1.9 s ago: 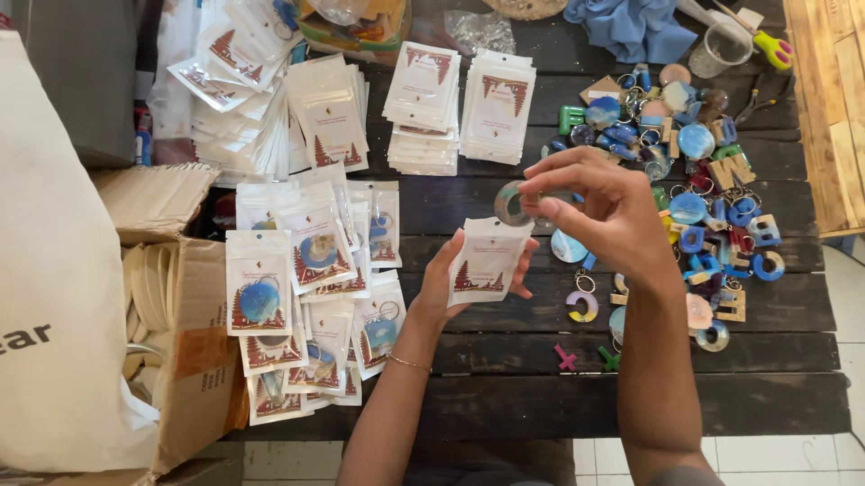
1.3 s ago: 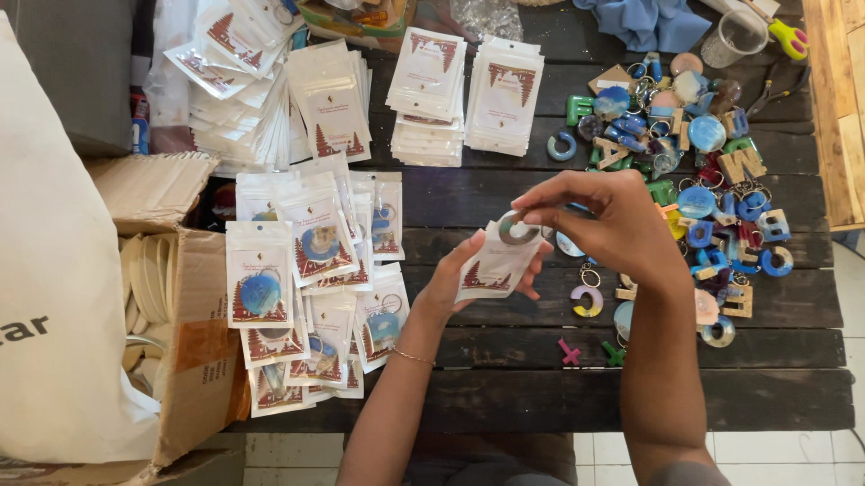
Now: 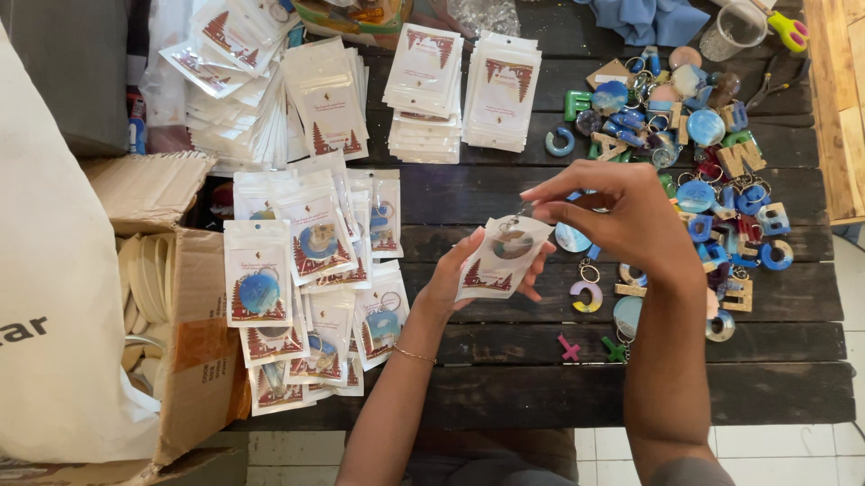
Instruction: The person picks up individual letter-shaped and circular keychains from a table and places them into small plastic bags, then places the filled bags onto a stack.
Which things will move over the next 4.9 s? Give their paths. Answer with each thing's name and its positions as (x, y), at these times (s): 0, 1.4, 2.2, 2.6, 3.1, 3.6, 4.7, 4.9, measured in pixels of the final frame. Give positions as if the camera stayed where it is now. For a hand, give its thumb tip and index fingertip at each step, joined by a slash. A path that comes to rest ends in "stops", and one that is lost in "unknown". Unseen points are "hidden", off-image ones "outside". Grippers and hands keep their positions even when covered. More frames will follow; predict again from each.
gray-green letter C keychain: (511, 243) (506, 249) (501, 258) (499, 263) (501, 272) (497, 276) (494, 284) (493, 282)
right hand: (536, 220)/(531, 194) (520, 221)/(521, 215) (521, 240)/(511, 231) (521, 242)/(512, 234) (531, 242)/(525, 235) (520, 236)/(510, 229) (523, 237)/(521, 216) (516, 261)/(513, 250)

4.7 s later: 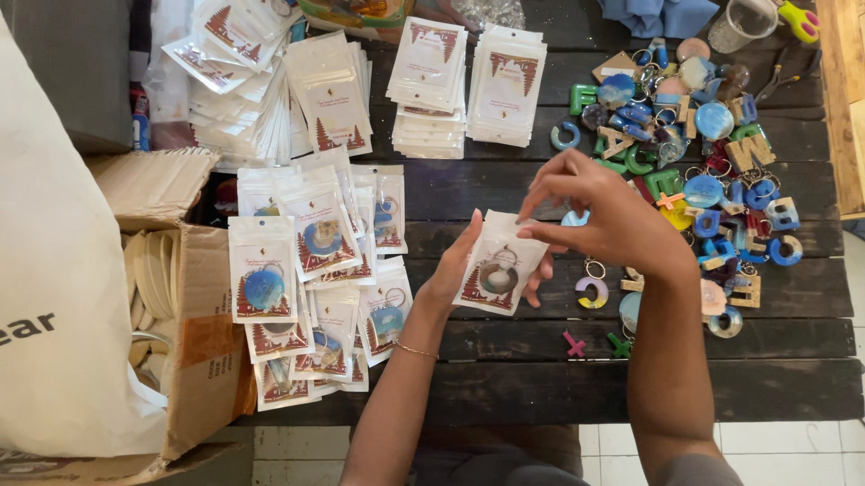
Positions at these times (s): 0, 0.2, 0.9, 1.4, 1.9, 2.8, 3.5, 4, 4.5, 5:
small white printed plastic bag: (500, 263) (501, 262) (511, 253) (513, 239) (529, 235) (325, 321) stops
gray-green letter C keychain: (497, 278) (497, 277) (510, 271) (513, 258) (528, 256) (323, 338) stops
small white printed plastic bag: (506, 93) (506, 93) (506, 93) (506, 93) (506, 93) (506, 93) (506, 93) (511, 116) (524, 303) (524, 302)
left hand: (477, 211)/(543, 236) (473, 216)/(539, 236) (485, 209)/(545, 235) (501, 216)/(496, 218) (481, 223)/(496, 223) (519, 299)/(526, 272) (521, 304)/(527, 277) (522, 298)/(530, 276) (452, 270)/(485, 262) (505, 291)/(491, 263)
right hand: (527, 231)/(525, 210) (520, 255)/(517, 244) (517, 248)/(514, 225) (524, 227)/(537, 182) (547, 229)/(550, 218) (336, 313)/(352, 296) (501, 151)/(506, 106) (506, 145)/(509, 132) (547, 288)/(554, 284) (544, 281)/(553, 248)

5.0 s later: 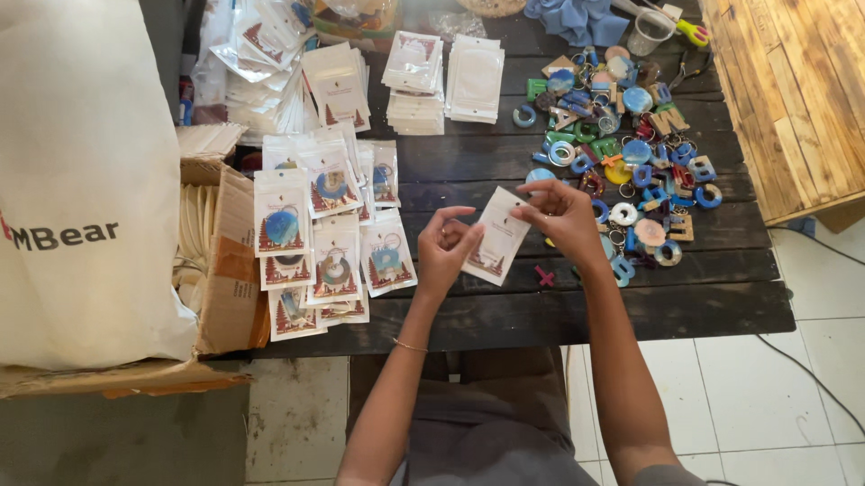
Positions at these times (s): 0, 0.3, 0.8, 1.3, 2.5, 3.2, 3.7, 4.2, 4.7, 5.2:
small white printed plastic bag: (497, 236) (498, 251) (489, 270) (485, 278) (476, 269) (469, 262) stops
red letter E keychain: (683, 180) (683, 180) (683, 180) (683, 180) (683, 180) (679, 168) (675, 159) (638, 171) (516, 198) (497, 200)
left hand: (482, 229)/(469, 209) (487, 219)/(499, 208) (483, 235)/(490, 238) (476, 234)/(501, 243) (468, 222)/(512, 263) (452, 214)/(506, 247) (454, 212)/(509, 244) (449, 215)/(505, 245) stops
right hand: (512, 216)/(517, 190) (501, 223)/(505, 207) (501, 233)/(508, 230) (494, 271)/(495, 252) (518, 226)/(510, 219) (676, 171)/(673, 168) (703, 157)/(695, 151) (667, 169)/(665, 161) (532, 201)/(530, 173) (516, 204)/(509, 176)

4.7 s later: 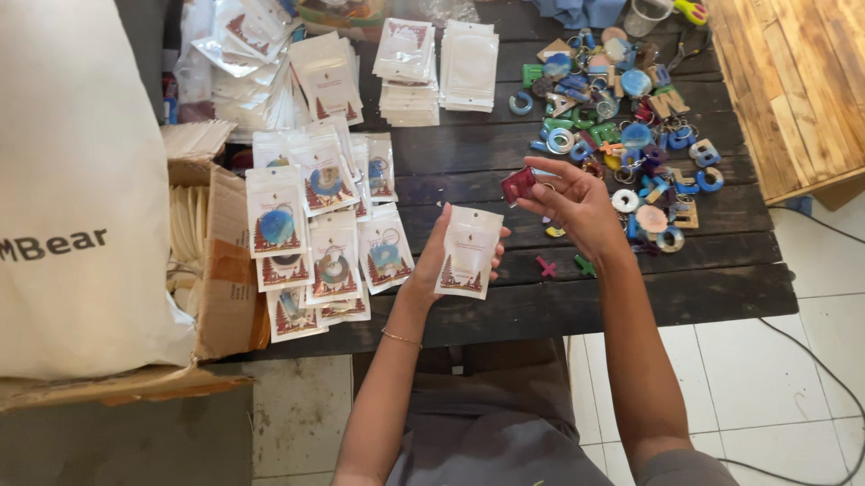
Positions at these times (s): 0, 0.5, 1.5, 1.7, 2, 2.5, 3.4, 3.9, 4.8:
red letter E keychain: (518, 186) (497, 190) (475, 229) (473, 235) (475, 249) (476, 254) (472, 258) stops
left hand: (444, 204)/(502, 233) (446, 206)/(505, 236) (456, 211)/(507, 244) (455, 213)/(508, 241) (459, 213)/(508, 237) (463, 214)/(509, 238) (458, 209)/(499, 230) stops
right hand: (534, 190)/(531, 160) (518, 193)/(510, 164) (489, 223)/(483, 212) (490, 228)/(484, 218) (490, 227)/(479, 225) (485, 237)/(481, 230) (484, 230)/(475, 216) (477, 241)/(470, 228) (475, 229)/(475, 230)

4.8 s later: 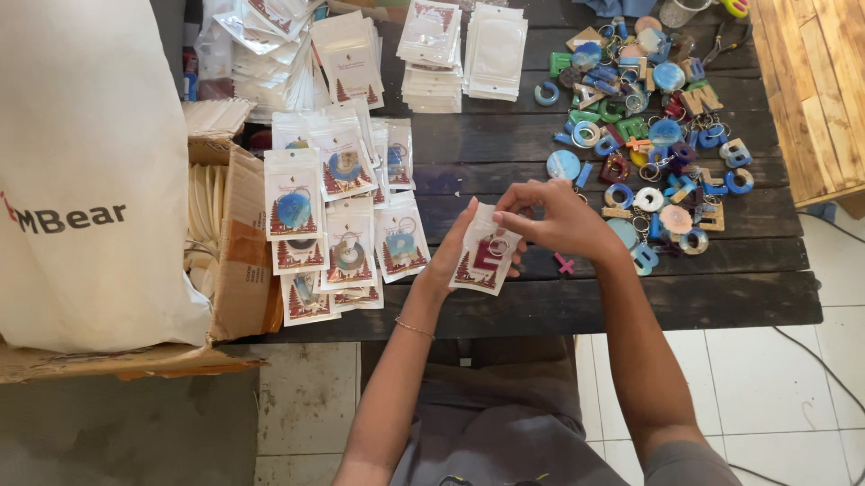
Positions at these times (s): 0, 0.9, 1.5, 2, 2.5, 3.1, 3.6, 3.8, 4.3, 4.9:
small white printed plastic bag: (488, 250) (502, 238) (505, 239) (508, 215) (377, 245) (351, 234) stops
red letter E keychain: (488, 257) (499, 252) (505, 252) (510, 229) (381, 253) (354, 243) stops
small white printed plastic bag: (496, 55) (496, 55) (496, 55) (496, 55) (496, 55) (496, 55) (496, 55) (496, 55) (492, 79) (510, 206)
left hand: (473, 202)/(520, 222) (499, 211)/(508, 220) (502, 210)/(499, 219) (466, 206)/(479, 203) (512, 230)/(514, 218) (508, 228)/(515, 220) (512, 237)/(518, 223) (510, 226)/(520, 227) (509, 225)/(520, 225) (445, 203)/(479, 189)
right hand: (496, 221)/(495, 221) (508, 220)/(514, 183) (521, 219)/(533, 191) (520, 220)/(522, 210) (394, 231)/(399, 206) (368, 231)/(383, 229) (465, 153)/(468, 160) (506, 108)/(510, 74) (506, 110)/(503, 111) (542, 178)/(549, 151)

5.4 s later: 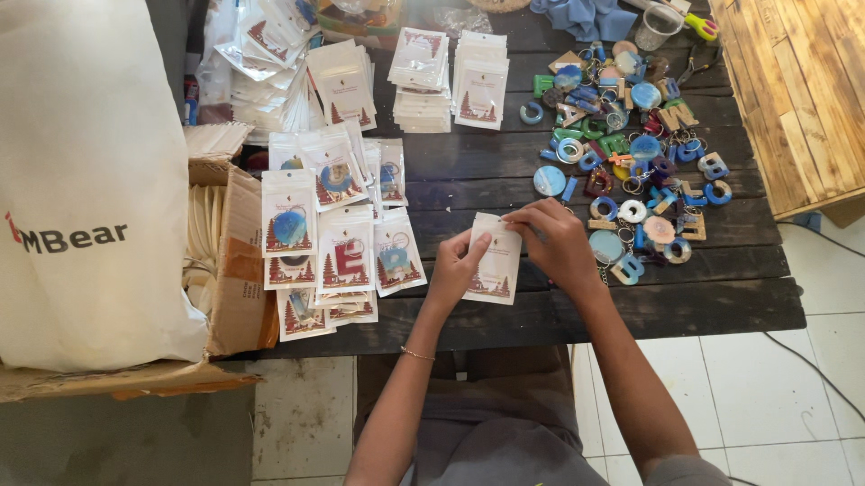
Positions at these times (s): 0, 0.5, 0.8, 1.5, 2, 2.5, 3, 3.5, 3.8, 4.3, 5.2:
dark blue letter Q keychain: (660, 169) (660, 169) (660, 169) (660, 169) (660, 169) (642, 176) (623, 183) (560, 209) (547, 223) (538, 247) (535, 268)
left hand: (490, 235)/(497, 248) (492, 237)/(493, 263) (494, 241)/(498, 259) (484, 234)/(517, 258) (471, 228)/(514, 254) (461, 222)/(517, 249) stops
right hand: (512, 222)/(509, 224) (515, 230)/(515, 233) (518, 242)/(519, 244) (509, 256)/(504, 255) (512, 246)/(502, 240) (645, 188)/(638, 172) (662, 172)/(661, 167) (617, 185)/(606, 187) (602, 195)/(588, 197) (592, 204)/(583, 215) (589, 234)/(579, 249)

